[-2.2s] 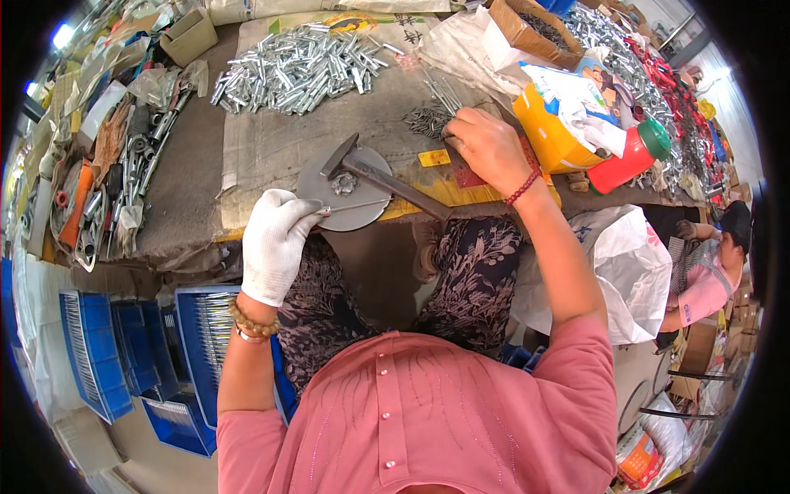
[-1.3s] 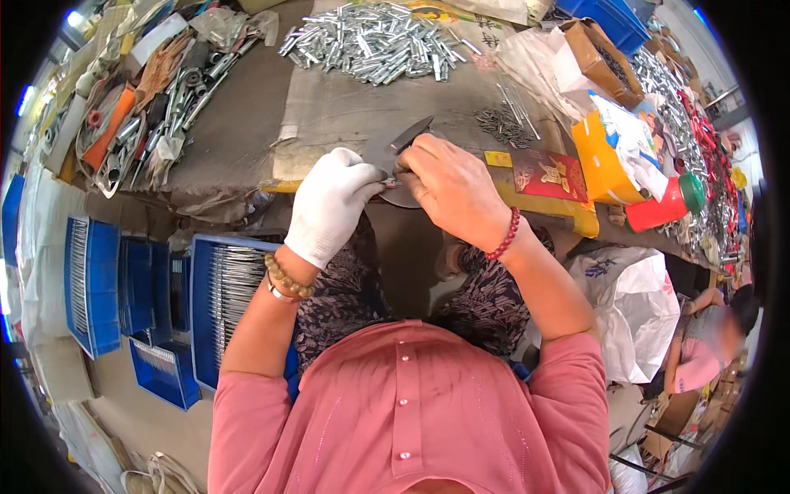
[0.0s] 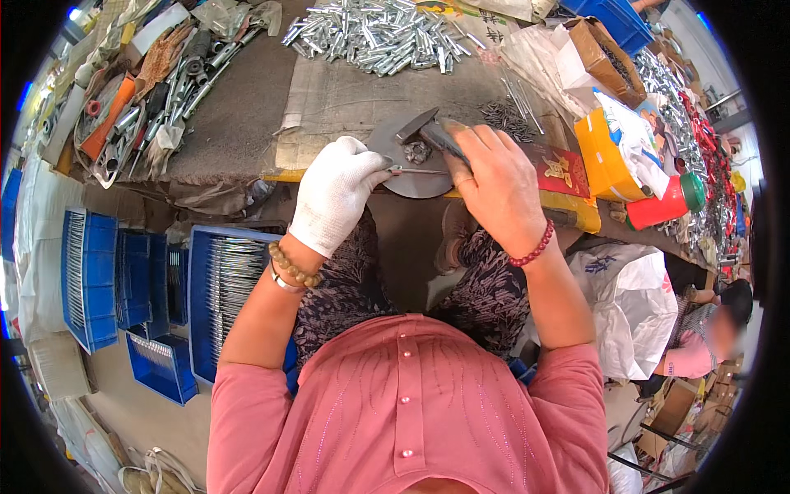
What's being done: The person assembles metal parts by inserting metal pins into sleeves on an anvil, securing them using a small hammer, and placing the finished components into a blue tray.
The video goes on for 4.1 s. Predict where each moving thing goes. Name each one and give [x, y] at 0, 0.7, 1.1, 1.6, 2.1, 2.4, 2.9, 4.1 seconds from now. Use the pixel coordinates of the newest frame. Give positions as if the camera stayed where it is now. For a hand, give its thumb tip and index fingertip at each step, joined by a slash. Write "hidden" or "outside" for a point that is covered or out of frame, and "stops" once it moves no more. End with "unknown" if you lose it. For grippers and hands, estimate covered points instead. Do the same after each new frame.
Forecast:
small hammer: [452, 147] [449, 168] [450, 171] [455, 151] stops
metal sleeve with thin rod attached: [406, 170] [402, 169] [400, 168] [406, 189] [385, 200] [317, 224] [228, 325] hidden
left hand: [382, 177]/[382, 167] [380, 176]/[382, 167] [378, 177]/[376, 170] [386, 184]/[388, 169] [374, 205]/[359, 170] [302, 223]/[279, 196] [226, 313]/[215, 316] [318, 10]/[318, 5]
right hand: [456, 162]/[451, 137] [470, 207]/[450, 166] [466, 199]/[448, 165] [440, 214]/[448, 205] [400, 256]/[397, 240] [387, 265]/[376, 232] [381, 264]/[374, 240] [410, 26]/[417, 11]

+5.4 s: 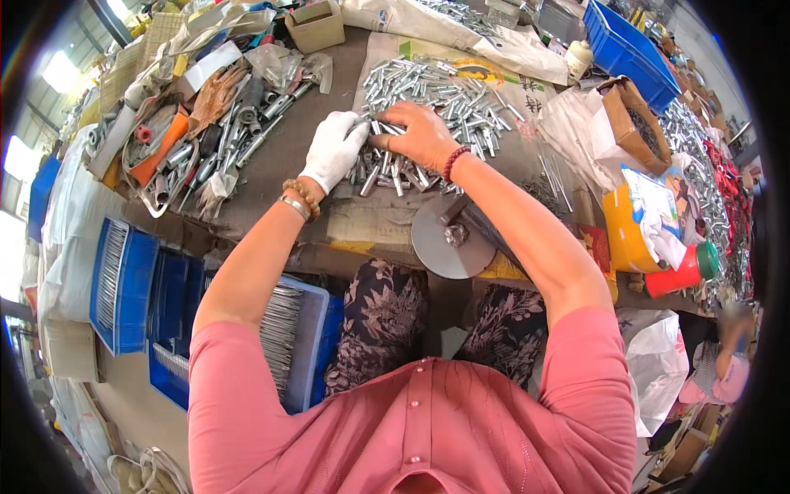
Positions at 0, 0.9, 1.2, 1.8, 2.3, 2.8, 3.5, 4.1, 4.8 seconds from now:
pile of silver metal sleeves: [426, 121] [401, 130] [408, 125] [408, 134] stops
thin metal rod: hidden hidden hidden hidden hidden [564, 187] [456, 249] stops
left hand: [363, 128]/[360, 123] [291, 145]/[299, 132] [315, 162]/[309, 143] [355, 219]/[348, 192] [420, 252]/[422, 236] [430, 252]/[421, 243] [425, 255]/[422, 244] stops
right hand: [371, 143]/[378, 123] [377, 162]/[381, 131] [371, 165]/[377, 140] [514, 214]/[515, 195] [567, 207]/[568, 192] [559, 213]/[565, 201] [479, 255]/[480, 255] [466, 256]/[470, 252] [543, 210]/[547, 204]

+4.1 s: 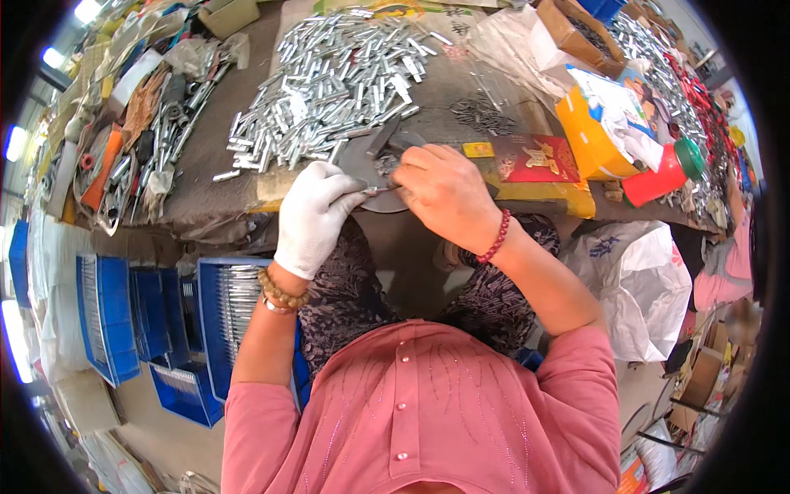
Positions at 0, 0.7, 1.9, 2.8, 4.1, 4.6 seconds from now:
right hand: [403, 190]/[405, 185] [486, 130]/[489, 123] [373, 174]/[353, 158] [376, 187]/[359, 171] [415, 189]/[412, 179] [419, 196]/[419, 192]

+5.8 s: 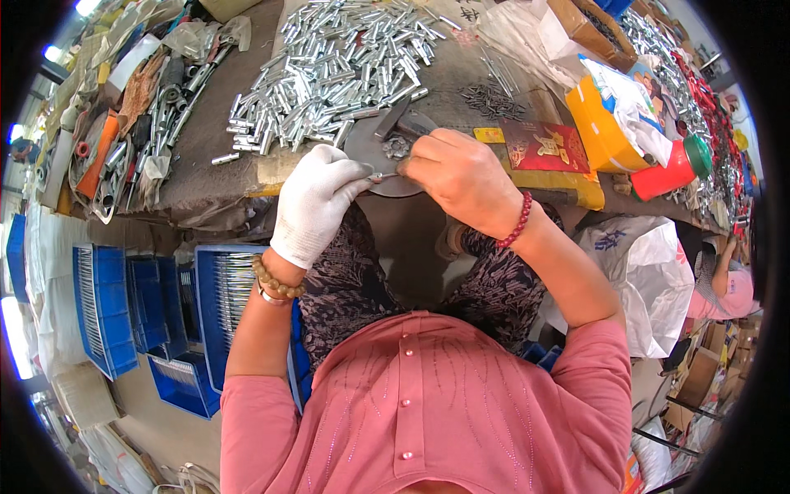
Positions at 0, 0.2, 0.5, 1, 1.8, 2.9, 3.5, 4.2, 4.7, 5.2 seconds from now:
small hammer: [416, 128] [416, 128] [416, 128] [416, 128] [416, 128] [431, 154] [428, 172] [432, 170] [444, 172] [430, 171]
thin metal rod: [393, 175] [398, 174] [402, 172] [395, 174] hidden [415, 169] [401, 169] [403, 170] [407, 168] [400, 173]
right hand: [422, 179]/[420, 175] [422, 167]/[413, 153] [412, 151]/[402, 145] [386, 163]/[372, 125] [378, 179]/[366, 160] [464, 178]/[442, 142] [461, 198]/[428, 165] [462, 202]/[431, 158] [457, 195]/[441, 156] [449, 197]/[428, 165]

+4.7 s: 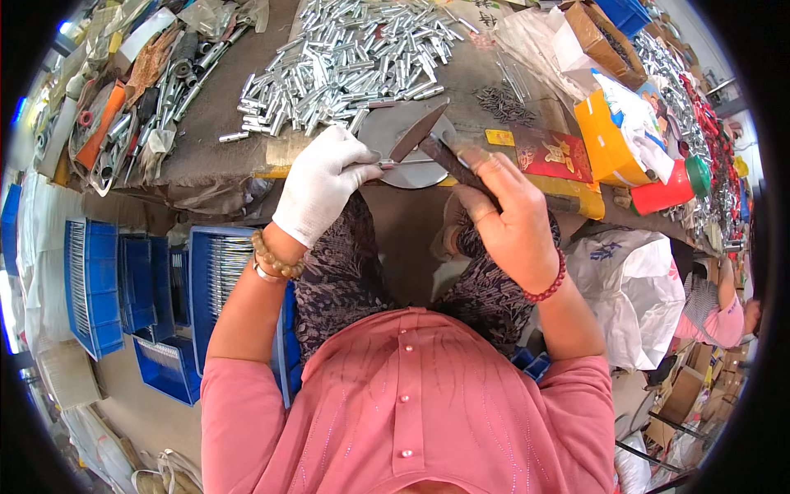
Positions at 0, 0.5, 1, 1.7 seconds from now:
small hammer: [457, 168] [441, 166] [448, 137] [448, 137]
thin metal rod: [417, 162] [410, 166] [419, 167] [393, 214]
left hand: [372, 175]/[371, 164] [372, 179]/[368, 168] [377, 174]/[378, 163] [367, 192]/[352, 159]
right hand: [467, 191]/[456, 152] [458, 193]/[440, 160] [441, 198]/[449, 186] [396, 242]/[393, 228]

